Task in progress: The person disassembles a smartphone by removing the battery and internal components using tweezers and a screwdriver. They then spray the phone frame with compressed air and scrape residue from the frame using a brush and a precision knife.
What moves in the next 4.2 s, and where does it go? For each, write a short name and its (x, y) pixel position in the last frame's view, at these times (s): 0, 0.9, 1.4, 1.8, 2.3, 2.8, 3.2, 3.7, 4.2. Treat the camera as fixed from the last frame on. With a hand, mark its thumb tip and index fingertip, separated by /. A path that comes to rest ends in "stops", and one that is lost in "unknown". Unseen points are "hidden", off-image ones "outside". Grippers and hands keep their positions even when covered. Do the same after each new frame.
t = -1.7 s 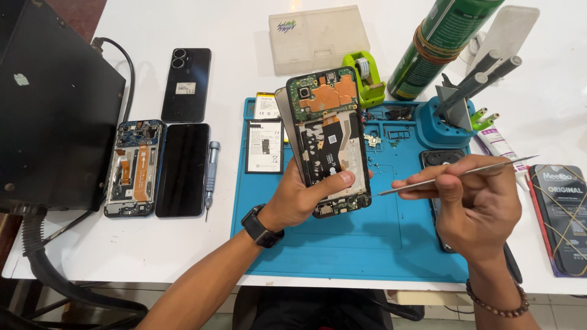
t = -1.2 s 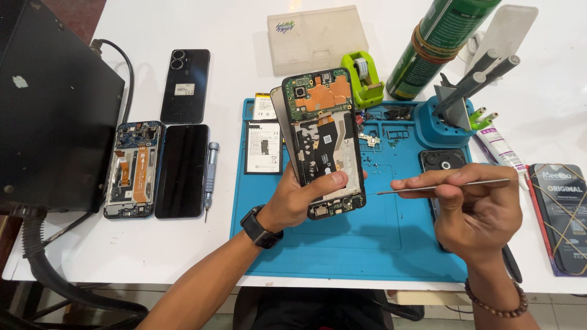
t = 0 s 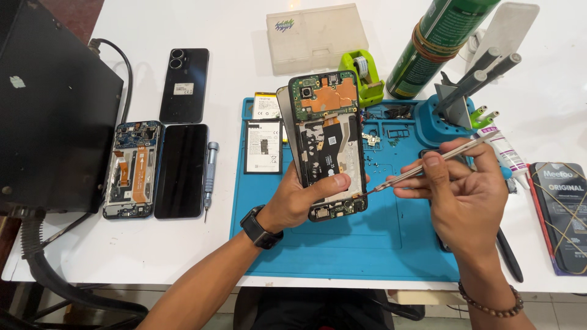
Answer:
phone midframe with circuit board: (328, 146) (329, 147) (325, 144) (326, 146) (321, 143) (314, 140) (317, 144) (331, 137) (357, 108)
phone display panel with flex cable: (287, 126) (289, 126) (283, 125) (285, 125) (278, 124) (274, 127) (281, 133) (288, 134) (313, 150)
metal precision knife: (429, 164) (420, 166) (389, 221) (379, 222) hidden hidden hidden hidden (375, 246)
left hand: (343, 181)/(354, 158) (342, 183)/(355, 159) (337, 175)/(350, 153) (336, 175)/(353, 158) (332, 170)/(350, 149) (327, 165)/(342, 144) (326, 176)/(342, 157) (306, 171)/(334, 153) (317, 156)/(348, 142)
right hand: (434, 156)/(442, 146) (431, 156)/(439, 145) (362, 229)/(372, 202) (359, 215)/(361, 196) (407, 204)/(406, 182) (321, 237)/(373, 157) (318, 226)/(352, 155) (325, 220)/(364, 156) (345, 205)/(392, 135)

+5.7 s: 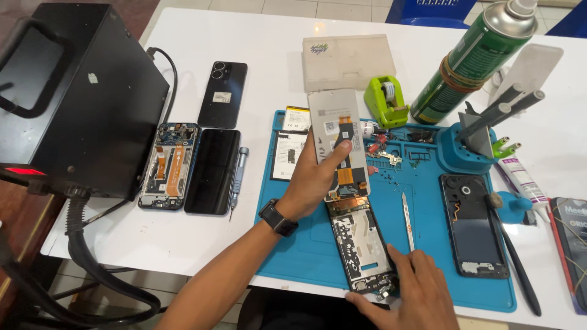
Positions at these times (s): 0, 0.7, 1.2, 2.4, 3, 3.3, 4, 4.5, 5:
phone display panel with flex cable: (338, 139) (337, 135) (253, 111) (270, 111) stops
black battery with white label: (287, 156) (287, 156) (287, 156) (306, 144) (352, 148) (369, 137) (374, 153) (383, 154) (429, 176)
left hand: (348, 143)/(348, 124) (337, 135)/(330, 123) (250, 107)/(243, 81) (299, 141)/(289, 128) (347, 156)/(347, 143) (367, 142)/(364, 127) (379, 153)/(394, 139) (404, 163)/(394, 134) (431, 175)/(427, 163)
right hand: (354, 297)/(394, 246) (353, 168)/(354, 159) (281, 189)/(287, 121) (303, 179)/(301, 113) (367, 162)/(359, 148) (393, 155)/(387, 144) (399, 161)/(392, 148) (414, 163)/(403, 152) (481, 228)/(485, 220)

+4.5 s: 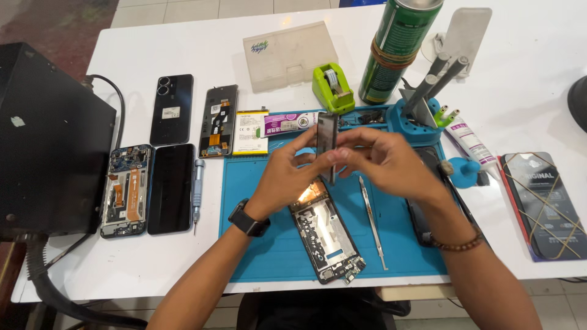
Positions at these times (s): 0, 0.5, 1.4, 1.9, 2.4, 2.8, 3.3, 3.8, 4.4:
black battery with white label: (327, 147) (377, 163) (397, 185) (439, 210) (440, 215) stops
black toothbrush: (466, 209) (466, 209) (472, 204) (488, 204) (481, 212) (503, 172) (451, 158) (457, 160) (455, 172)
left hand: (333, 157)/(326, 127) (361, 165)/(361, 151) (383, 185)/(380, 172) (432, 208)/(417, 196) (441, 217)/(413, 193) (419, 193)/(413, 174) (407, 161)/(412, 153) (410, 163)/(412, 154) (377, 158)/(378, 144)
right hand: (343, 155)/(335, 144) (422, 208)/(428, 198) (477, 205)/(477, 196) (486, 210)/(487, 207) (468, 218)/(471, 216) (474, 175)/(480, 174) (447, 164)/(438, 150) (444, 163)/(437, 148) (440, 163)/(445, 154)

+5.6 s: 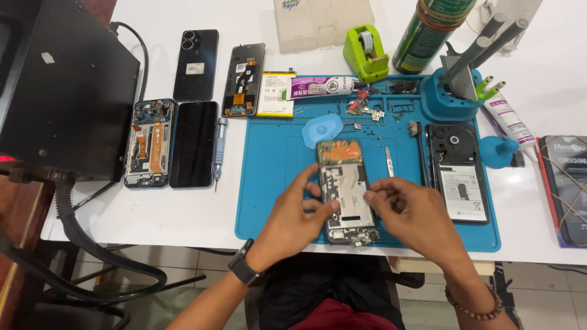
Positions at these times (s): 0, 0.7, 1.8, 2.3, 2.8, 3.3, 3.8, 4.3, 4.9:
phone midframe with circuit board: (347, 192) (360, 111) (351, 97) (345, 117) (342, 123) (331, 124) (317, 121) (324, 136) (330, 158)
green spray can: (434, 23) (434, 23) (434, 23) (434, 23) (434, 23) (434, 23) (438, 8) outside (407, 197)
left hand: (337, 205)/(316, 167) (347, 141)/(339, 105) (361, 168)/(330, 97) (349, 136)/(323, 96) (343, 110)/(341, 86) (315, 110)/(342, 84) (305, 103)/(329, 78) (301, 108)/(331, 76) (296, 101)/(338, 82)
right hand: (368, 195)/(374, 191) (382, 184)/(375, 153) (381, 168)/(380, 142) (373, 181)/(373, 156) (327, 207)/(343, 165) (339, 161)/(355, 112) (423, 31)/outside (432, 7)/outside (381, 189)/(436, 125)

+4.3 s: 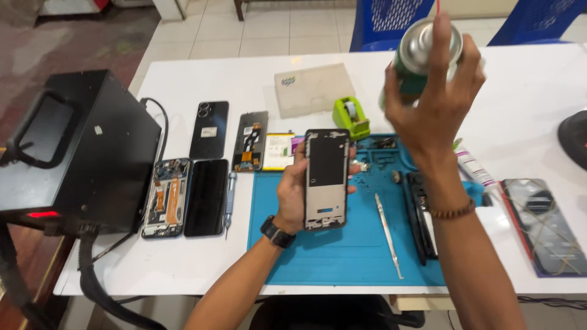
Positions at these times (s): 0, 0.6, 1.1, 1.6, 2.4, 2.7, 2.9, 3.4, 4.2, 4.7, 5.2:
phone midframe with circuit board: (327, 179) (330, 181) (321, 171) (318, 170) (315, 170) (319, 171) (323, 174) (320, 174) (319, 175) (323, 170) (327, 175)
black toothbrush: (412, 218) (412, 218) (412, 218) (412, 218) (412, 218) (412, 218) (412, 218) (412, 218) (412, 218) (412, 218) (399, 192)
green spray can: (420, 66) (397, 238) (386, 287) (414, 208) (435, 284) (434, 272) (406, 195) (440, 217) (402, 65) (397, 67) (392, 86)
left hand: (304, 158)/(326, 133) (300, 153)/(332, 138) (290, 144)/(330, 134) (288, 142)/(335, 135) (285, 144)/(326, 135) (290, 143)/(331, 135) (296, 144)/(336, 138) (292, 143)/(334, 135) (290, 144)/(333, 138) (297, 139)/(341, 136) (300, 147)/(341, 143)
right hand: (397, 85)/(441, 44) (371, 220)/(404, 170) (349, 284)/(353, 217) (382, 196)/(400, 145) (389, 268)/(380, 206) (385, 262)/(378, 205) (386, 190)/(396, 141) (398, 197)/(396, 137) (397, 49)/(441, 15) (379, 57)/(419, 15) (397, 209)/(412, 208)

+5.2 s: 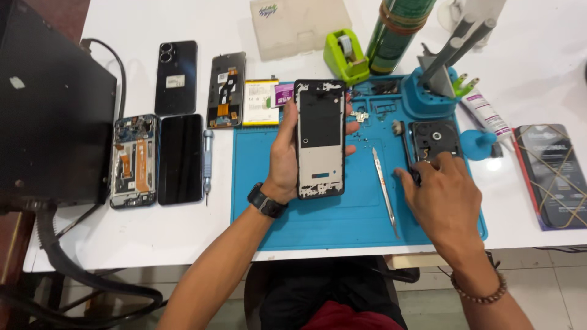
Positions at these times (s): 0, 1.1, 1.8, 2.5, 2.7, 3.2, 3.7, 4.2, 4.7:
phone midframe with circuit board: (320, 138) (305, 134) (307, 138) (329, 151) (333, 151) (339, 157) (345, 159) (347, 164) (347, 167)
black toothbrush: (409, 160) (348, 186) (341, 178) (325, 185) (334, 179) (359, 165) (386, 149) (371, 149) (358, 150)
left hand: (286, 104)/(339, 97) (260, 107)/(318, 91) (264, 113)/(314, 95) (295, 119)/(331, 100) (301, 121)/(328, 103) (313, 124)/(337, 115) (318, 125)/(343, 121) (321, 125)/(346, 130) (323, 130)/(350, 130)
right hand: (401, 175)/(418, 172) (361, 234)/(355, 208) (357, 227)/(350, 200) (358, 210)/(351, 185) (350, 198)/(347, 170) (370, 182)/(370, 153) (385, 187)/(389, 156) (369, 191)/(368, 161) (374, 183)/(370, 150)

